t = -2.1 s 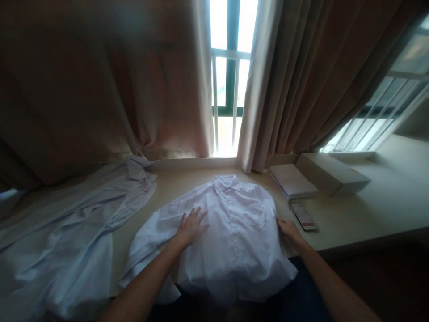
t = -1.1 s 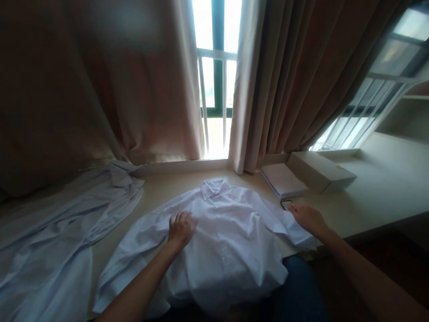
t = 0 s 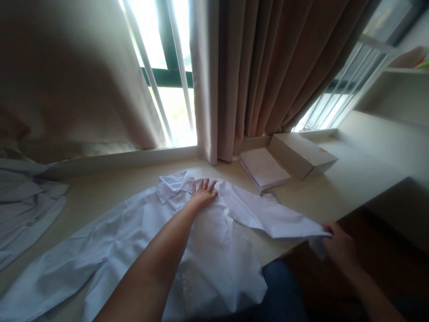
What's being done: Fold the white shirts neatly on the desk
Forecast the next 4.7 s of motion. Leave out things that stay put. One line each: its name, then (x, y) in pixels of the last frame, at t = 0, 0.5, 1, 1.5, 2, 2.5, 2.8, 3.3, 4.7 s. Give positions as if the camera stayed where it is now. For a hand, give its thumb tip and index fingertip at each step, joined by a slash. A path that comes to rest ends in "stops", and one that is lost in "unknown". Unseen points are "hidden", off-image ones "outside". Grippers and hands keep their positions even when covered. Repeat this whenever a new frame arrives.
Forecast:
white long-sleeved shirt: (191, 240) (193, 239) (175, 261) (175, 273) (174, 273) (171, 273) (169, 273) (169, 281) (182, 249)
left hand: (216, 191)/(215, 181) (217, 193)/(214, 181) (111, 306)/(100, 295) outside outside (76, 312)/(78, 313) (66, 314)/(70, 313) (73, 309)/(87, 303) (124, 210)/(122, 211)
right hand: (325, 236)/(323, 233) (346, 225)/(340, 222) (250, 248)/(252, 241) (252, 248)/(256, 250) (260, 245)/(261, 236) (238, 246)/(243, 252) (243, 251)/(244, 252) (238, 246)/(238, 249) (197, 201)/(197, 192)

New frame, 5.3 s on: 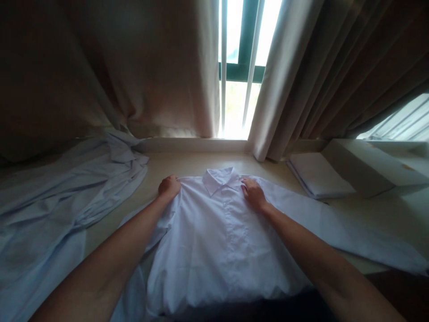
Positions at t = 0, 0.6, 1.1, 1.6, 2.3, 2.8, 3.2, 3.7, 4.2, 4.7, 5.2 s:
white long-sleeved shirt: (227, 231) (227, 236) (225, 236) (229, 236) (227, 237) (226, 238) (227, 241) (226, 248) (225, 255) (227, 255) (225, 242)
left hand: (180, 180)/(178, 180) (227, 215)/(223, 203) stops
right hand: (241, 187)/(240, 183) (223, 185)/(223, 185) (225, 177)/(226, 180) (245, 205)/(246, 196) unknown

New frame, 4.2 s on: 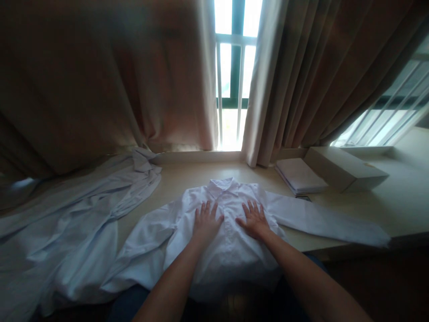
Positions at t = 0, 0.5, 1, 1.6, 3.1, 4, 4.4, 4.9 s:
white long-sleeved shirt: (225, 234) (226, 234) (225, 229) (227, 227) (228, 224) (226, 224) stops
left hand: (223, 216)/(216, 204) (219, 214)/(214, 205) (201, 198)/(198, 190) (209, 193)/(206, 186) (211, 177)/(210, 178) (213, 181)/(212, 180) (206, 183)/(204, 179) (209, 184)/(206, 183)
right hand: (237, 219)/(244, 204) (239, 213)/(244, 204) (250, 194)/(253, 186) (242, 193)/(244, 185) (237, 176)/(237, 178) (231, 189)/(233, 187) (233, 188)/(234, 187) (213, 177)/(213, 179)

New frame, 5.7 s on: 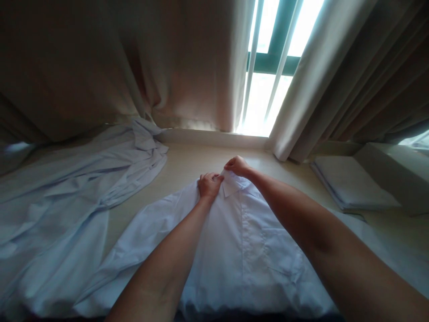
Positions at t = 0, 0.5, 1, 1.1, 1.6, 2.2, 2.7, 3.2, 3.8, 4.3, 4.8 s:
white long-sleeved shirt: (241, 234) (242, 235) (241, 233) (242, 233) (248, 230) (249, 231) (250, 230) (251, 230) (249, 230) (245, 233) (246, 232)
left hand: (222, 176)/(219, 175) (218, 175)/(218, 175) (218, 174)/(218, 173) (218, 174)/(217, 173) (255, 169)/(250, 168) (260, 173)/(260, 165) (259, 175)/(258, 174) (262, 172)/(261, 172) (251, 160)/(252, 156) (226, 187)/(224, 176) (231, 168)/(227, 167)
right hand: (226, 168)/(226, 168) (223, 174)/(223, 169) (240, 161)/(239, 159) (258, 164)/(256, 161) (261, 178)/(263, 176) (264, 178)/(263, 178) (269, 176)/(267, 180) (265, 172)/(264, 170) (270, 170)/(271, 167) (256, 192)/(256, 180) (255, 192)/(257, 179)

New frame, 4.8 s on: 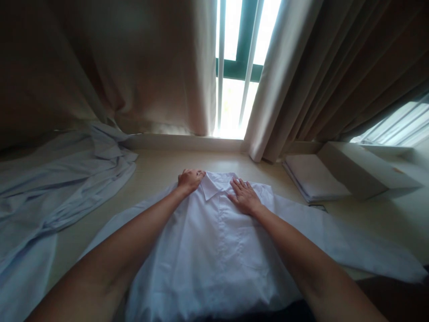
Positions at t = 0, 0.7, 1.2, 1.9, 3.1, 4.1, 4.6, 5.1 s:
white long-sleeved shirt: (221, 236) (219, 232) (220, 233) (221, 237) (218, 243) (208, 262) (211, 270) (204, 273)
left hand: (205, 173)/(201, 173) (212, 171)/(207, 172) (203, 167)/(201, 168) (201, 186)/(198, 176) (203, 224)/(196, 203) (132, 260)/(126, 240) outside outside

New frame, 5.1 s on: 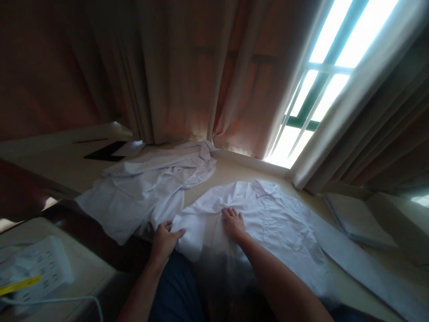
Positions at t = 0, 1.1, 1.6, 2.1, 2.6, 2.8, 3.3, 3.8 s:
white long-sleeved shirt: (260, 236) (264, 235) (263, 236) (264, 234) (263, 235) (262, 233) (259, 225) (255, 225)
left hand: (182, 229)/(174, 221) (251, 241)/(252, 243) (241, 233)/(237, 222) (246, 216)/(235, 209) (240, 216)/(233, 213) (231, 211)/(229, 209) (221, 207)/(226, 200) (217, 203)/(218, 198)
right hand: (224, 219)/(222, 210) (271, 203)/(277, 206) (266, 212)/(267, 212) (308, 219)/(309, 218) (312, 216)/(317, 216) (282, 198)/(280, 196) (236, 183)/(234, 182) (234, 179)/(235, 180)

